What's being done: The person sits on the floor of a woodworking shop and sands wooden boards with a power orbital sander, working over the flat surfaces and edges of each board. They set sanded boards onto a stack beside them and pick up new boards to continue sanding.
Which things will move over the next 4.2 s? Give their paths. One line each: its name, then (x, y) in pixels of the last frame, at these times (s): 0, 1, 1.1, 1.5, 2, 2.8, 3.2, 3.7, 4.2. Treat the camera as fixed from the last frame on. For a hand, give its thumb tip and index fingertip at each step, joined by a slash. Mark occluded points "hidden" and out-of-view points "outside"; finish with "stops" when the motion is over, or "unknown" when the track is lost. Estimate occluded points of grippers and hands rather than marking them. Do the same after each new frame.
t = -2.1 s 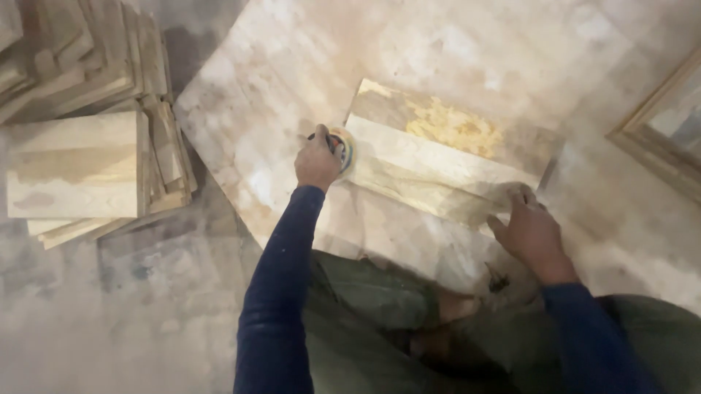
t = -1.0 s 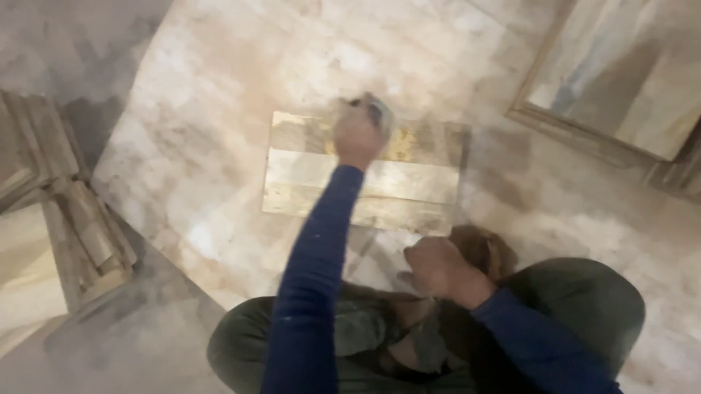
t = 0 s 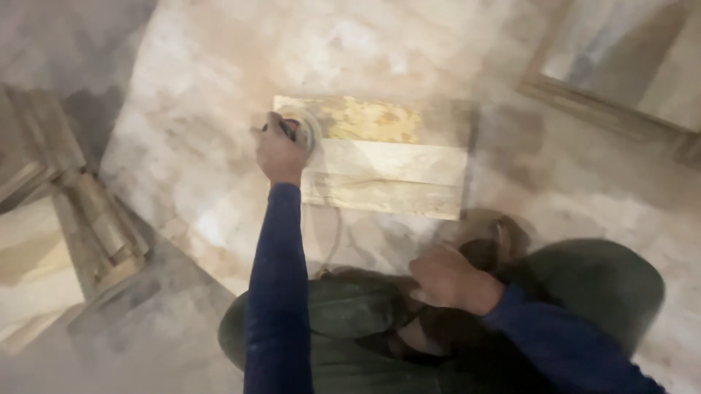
orbital sander with yellow pad: (296, 134) (314, 158) (287, 165) (371, 166) (401, 190) (396, 193) (462, 129) (381, 90) (277, 111)
left hand: (306, 127)/(285, 118) (325, 158)/(307, 143) (300, 161)/(281, 151) (382, 170)/(375, 158) (401, 201)/(410, 181) (403, 208)/(408, 186) (468, 141)/(477, 109) (387, 91)/(382, 67) (283, 105)/(261, 95)
right hand: (415, 294)/(423, 279) (425, 316)/(427, 296) (423, 316)/(424, 296) (420, 334)/(424, 308) (425, 338)/(423, 315) (420, 338)/(421, 314) (413, 344)/(424, 323) (427, 390)/(429, 379) outside/(427, 392)

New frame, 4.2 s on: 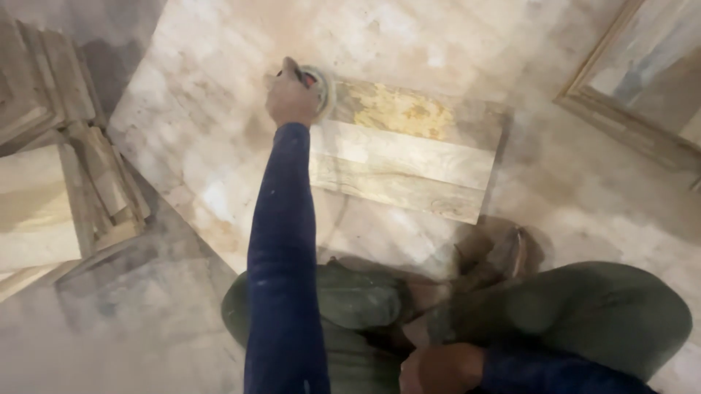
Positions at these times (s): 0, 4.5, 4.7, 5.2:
orbital sander with yellow pad: (310, 88) (328, 83) (299, 107) (400, 188)
left hand: (317, 83)/(297, 68) (330, 79)/(314, 56) (306, 104)/(289, 91) (411, 200)/(411, 179)
right hand: outside/(424, 392) outside outside outside

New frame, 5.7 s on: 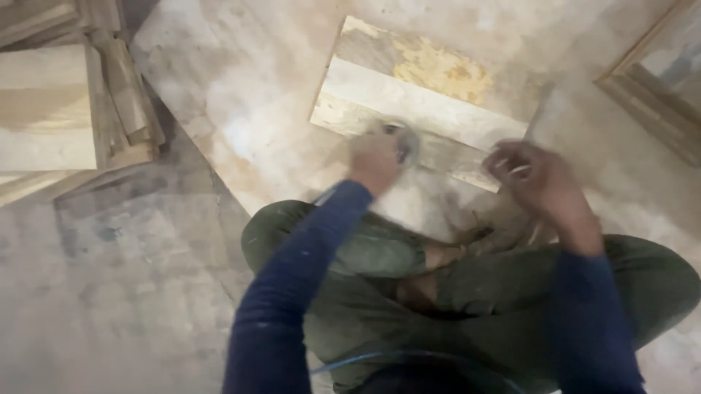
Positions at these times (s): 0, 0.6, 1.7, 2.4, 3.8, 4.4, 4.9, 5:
orbital sander with yellow pad: (398, 143) (308, 118) (281, 93) (289, 80) (277, 79) (289, 71) (239, 60) (233, 61)
striped wooden board with grooved back: (427, 104) (444, 97) outside outside (375, 212) (361, 241) (550, 162) (560, 130)
left hand: (401, 151)/(407, 136) (311, 114)/(298, 95) (274, 84)/(255, 72) (283, 71)/(263, 53) (263, 68)/(243, 64) (280, 67)/(256, 58) (211, 70)/(209, 52) (204, 75)/(197, 48)
right hand: (488, 176)/(499, 153) (526, 124)/(524, 137) (614, 173)/(696, 146) (668, 157)/(619, 154) (447, 181)/(451, 193) (310, 189)/(322, 182) (691, 89)/(661, 69) (656, 134)/(675, 84)

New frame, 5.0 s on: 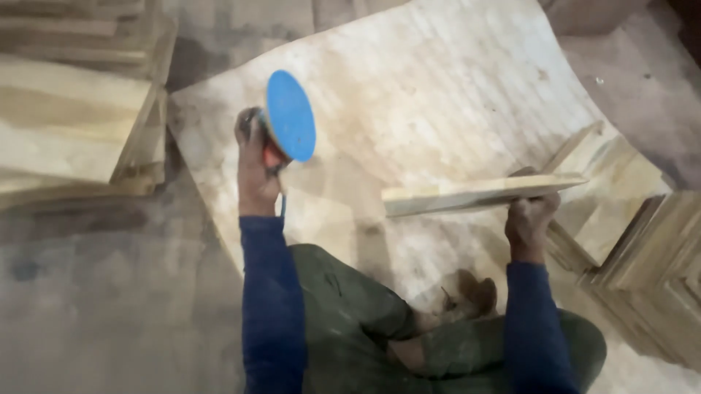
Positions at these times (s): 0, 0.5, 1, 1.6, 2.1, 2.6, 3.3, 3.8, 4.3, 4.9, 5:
orbital sander with yellow pad: (278, 124) (328, 221) (448, 245) (481, 257) (465, 248) (467, 251) (532, 295) (534, 292) (469, 246) (313, 175) (309, 177)
striped wooden board with grooved back: (480, 197) (494, 251) (496, 262) (494, 260) (484, 261) (476, 264) (484, 260) (490, 261) (479, 263) (473, 257) (482, 237)
left hand: (257, 124)/(252, 109) (328, 228)/(312, 181) (446, 276)/(454, 237) (480, 284)/(487, 251) (469, 272)/(470, 243) (474, 275)/(478, 251) (527, 331)/(555, 302) (530, 328)/(559, 301) (474, 268)/(479, 236) (318, 177)/(311, 148) (316, 178)/(305, 154)
right hand: (520, 203)/(519, 189) (508, 261)/(521, 258) (510, 287)/(523, 275) (510, 292)/(517, 272) (504, 299)/(511, 278) (497, 298)/(508, 280) (507, 303)/(513, 285) (509, 304)/(517, 287) (499, 299)/(511, 282) (481, 263)/(495, 258) (505, 249)/(524, 250)

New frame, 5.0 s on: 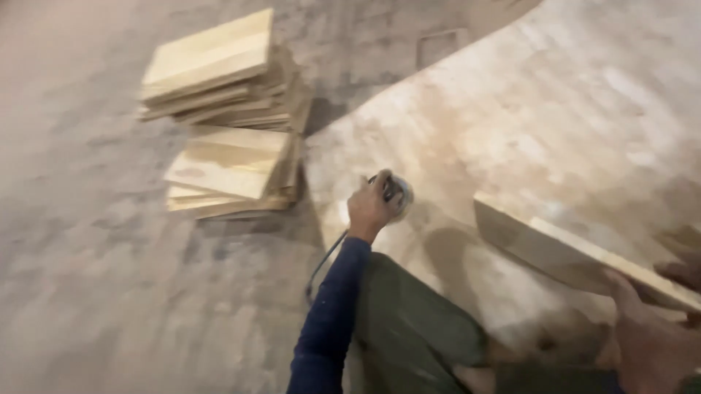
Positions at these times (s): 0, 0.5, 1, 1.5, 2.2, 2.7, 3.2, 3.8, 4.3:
orbital sander with yellow pad: (391, 194) (407, 222) (402, 226) (404, 228) (412, 227) (405, 223) (394, 223) (404, 214) (416, 217)
striped wooden board with grooved back: (580, 260) (579, 214) (577, 206) (570, 200) (539, 222) (606, 238) (537, 257) (503, 244) (504, 221)
left hand: (398, 194)/(387, 173) (416, 217)/(403, 198) (409, 220)/(396, 201) (411, 221)/(399, 204) (418, 225)/(406, 206) (411, 221)/(399, 204) (400, 218)/(385, 203) (408, 221)/(398, 197) (416, 224)/(409, 201)
right hand: (618, 278)/(650, 283) (662, 199)/(689, 196) (634, 171)/(690, 182) (623, 162)/(689, 178) (617, 167)/(634, 179) outside (674, 246)/(678, 233) (617, 224)/(608, 226) (607, 226)/(601, 235)

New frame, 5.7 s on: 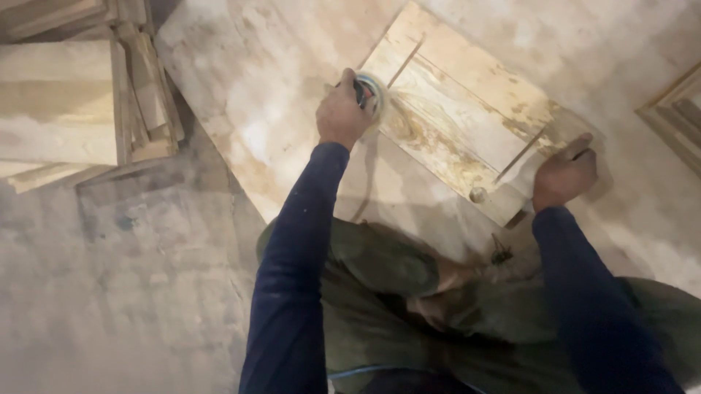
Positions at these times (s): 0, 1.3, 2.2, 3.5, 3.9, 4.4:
orbital sander with yellow pad: (365, 96) (367, 109) (373, 128) (414, 145) (347, 90) (382, 123)
left hand: (373, 99)/(354, 78) (374, 111)/(356, 79) (375, 139)/(368, 111) (412, 157)/(416, 128) (358, 94)/(338, 71) (388, 135)/(378, 105)

